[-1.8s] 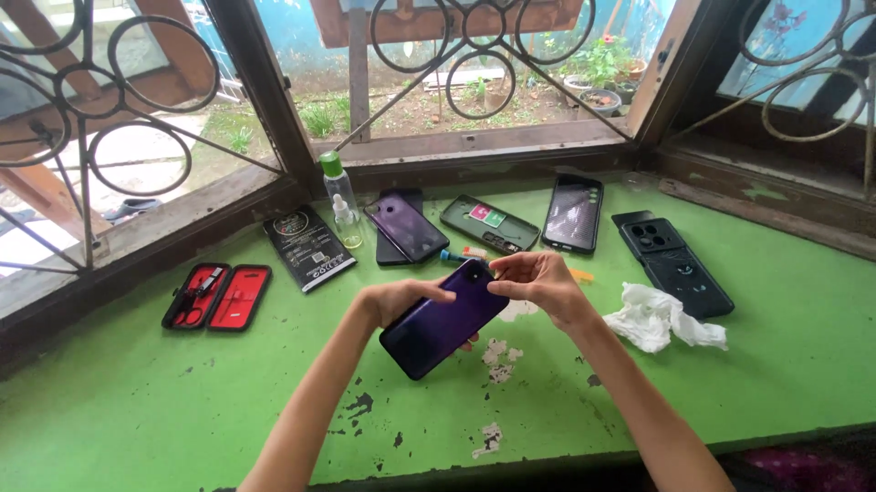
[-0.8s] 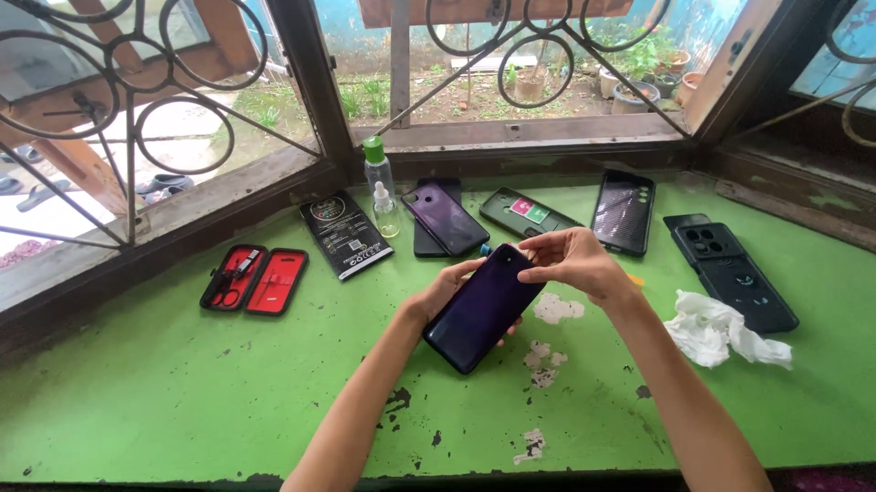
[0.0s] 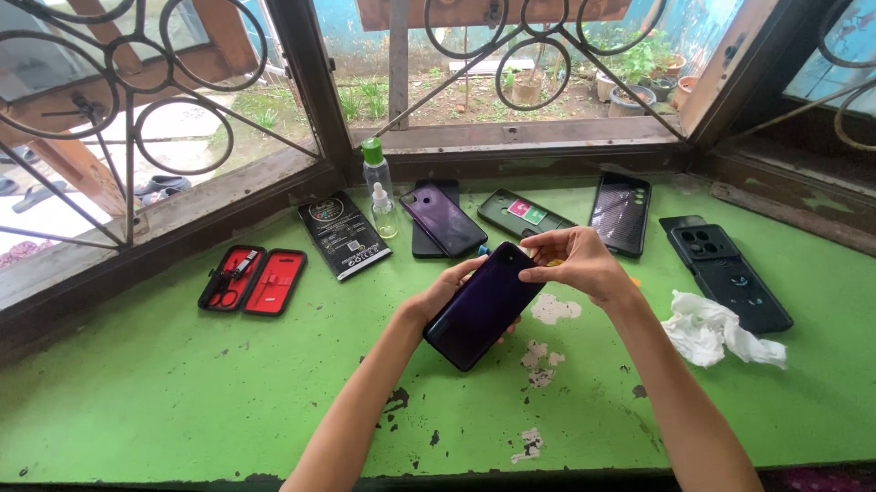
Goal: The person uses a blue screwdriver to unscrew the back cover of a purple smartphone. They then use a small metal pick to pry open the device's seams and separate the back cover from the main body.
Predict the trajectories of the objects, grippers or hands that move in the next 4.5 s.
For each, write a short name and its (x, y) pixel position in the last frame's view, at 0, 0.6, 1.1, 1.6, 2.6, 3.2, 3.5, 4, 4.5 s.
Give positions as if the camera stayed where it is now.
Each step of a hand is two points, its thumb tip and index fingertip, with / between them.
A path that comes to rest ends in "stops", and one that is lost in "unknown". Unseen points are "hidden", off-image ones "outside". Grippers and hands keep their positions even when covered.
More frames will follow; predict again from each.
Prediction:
purple smartphone: (483, 306) (483, 309) (481, 312) (482, 313) (484, 316) (484, 317) (485, 318) (464, 277) (473, 296)
small metal pick: hidden (532, 252) (548, 235) (545, 239) (545, 241) (543, 247) (546, 241) hidden hidden
left hand: (490, 258)/(501, 287) (487, 262)/(502, 287) (486, 267)/(508, 293) (487, 267)/(511, 295) (488, 270)/(516, 300) (481, 283)/(504, 283) (490, 275)/(513, 292) (468, 240)/(497, 244) (466, 253)/(484, 274)
right hand: (521, 286)/(526, 248) (534, 250)/(522, 238) (535, 244)/(542, 220) (531, 247)/(545, 225) (533, 246)/(549, 227) (535, 249)/(545, 236) (532, 248)/(548, 231) (534, 273)/(523, 277) (482, 348)/(453, 306)

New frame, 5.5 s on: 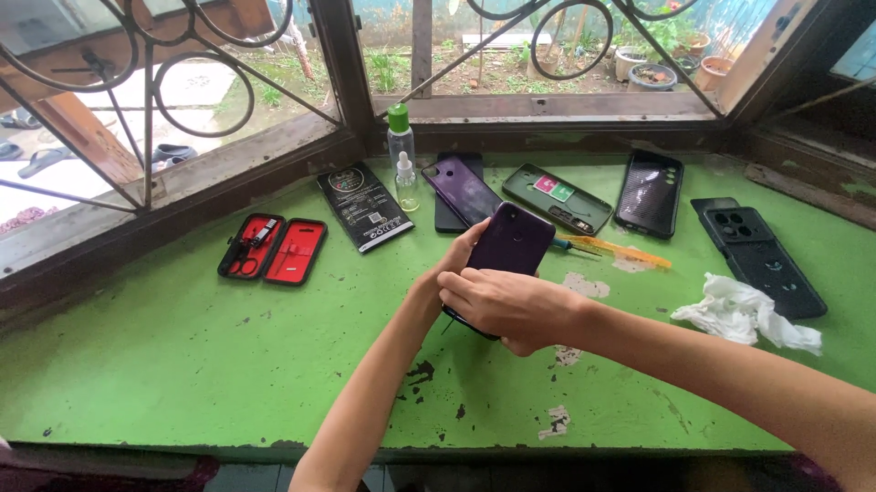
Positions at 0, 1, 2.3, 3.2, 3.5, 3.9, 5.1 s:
purple smartphone: (501, 262) (468, 231) (490, 246) (503, 240) (509, 239) (506, 239) (494, 229)
small metal pick: (450, 323) hidden (541, 295) (533, 291) (546, 285) (548, 288) (559, 282)
left hand: (503, 210)/(504, 240) (434, 206)/(489, 205) (449, 212)/(492, 223) (488, 209)/(478, 199) (490, 211)/(478, 201) (488, 212)/(485, 205) (505, 234)/(456, 195)
right hand: (511, 340)/(448, 292) (501, 285)/(507, 249) (518, 290)/(522, 280) (540, 289)/(526, 267) (532, 279)/(529, 261) (536, 283)/(532, 265) (548, 270)/(543, 261)

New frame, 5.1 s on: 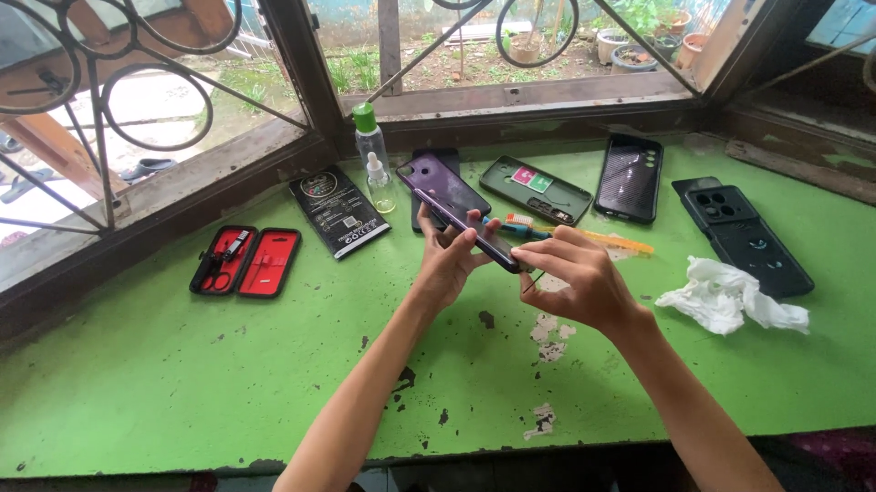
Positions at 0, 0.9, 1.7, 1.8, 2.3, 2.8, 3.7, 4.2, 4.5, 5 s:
purple smartphone: (465, 230) (469, 228) (468, 233) (468, 235) (466, 237) (461, 237) (443, 226) stops
small metal pick: (534, 282) (536, 286) (540, 284) (540, 284) (536, 289) (540, 288) (545, 235) (548, 243) (544, 244) (530, 253)
left hand: (477, 234)/(428, 196) (489, 239)/(430, 194) (507, 261)/(447, 196) (514, 266)/(449, 198) (511, 270)/(452, 199) (509, 266)/(449, 204) (485, 238)/(438, 206) (476, 234)/(433, 203) stops
right hand: (521, 270)/(515, 260) (525, 272)/(517, 265) (527, 273)/(522, 266) (528, 270)/(522, 266) (526, 268)/(521, 267) (527, 263)/(517, 260) (547, 234)/(544, 231) (536, 246)/(545, 244) (535, 244)/(543, 242) (519, 259)/(529, 263)

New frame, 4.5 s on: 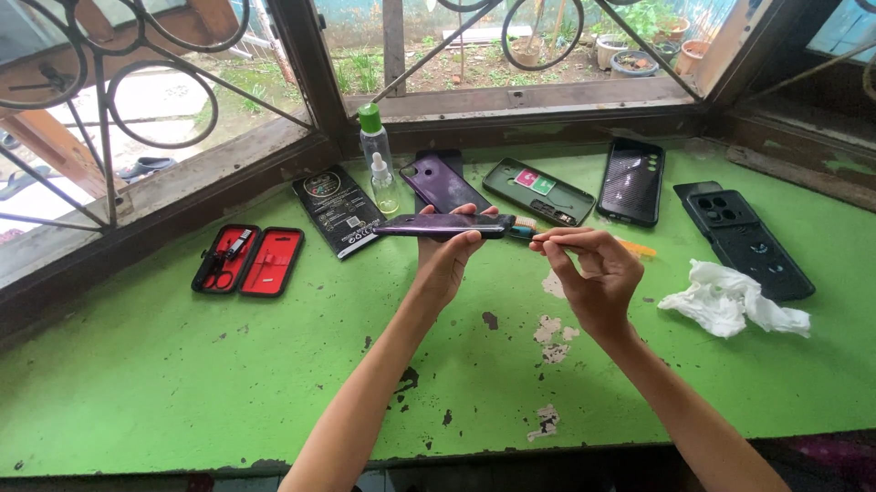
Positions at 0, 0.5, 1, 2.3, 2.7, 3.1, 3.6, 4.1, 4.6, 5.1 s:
purple smartphone: (443, 224) (444, 223) (444, 222) (448, 221) (441, 221) (455, 226) stops
small metal pick: (550, 246) (536, 255) (539, 252) (545, 243) (549, 247) (518, 249) (503, 250) (489, 260) (486, 267) (480, 262)
left hand: (480, 235)/(436, 204) (478, 234)/(437, 206) (484, 234)/(435, 202) (489, 236)/(435, 196) (491, 230)/(432, 203) (504, 244)/(432, 200) (510, 250)/(438, 199) (506, 244)/(432, 205) stops
right hand: (541, 245)/(549, 244) (525, 261)/(535, 265) (535, 256)/(543, 266) (554, 243)/(558, 254) (544, 249)/(553, 262) (506, 256)/(514, 264) (495, 257)/(499, 257) (488, 273)/(489, 279) (477, 272)/(481, 277) (478, 276)/(481, 279)

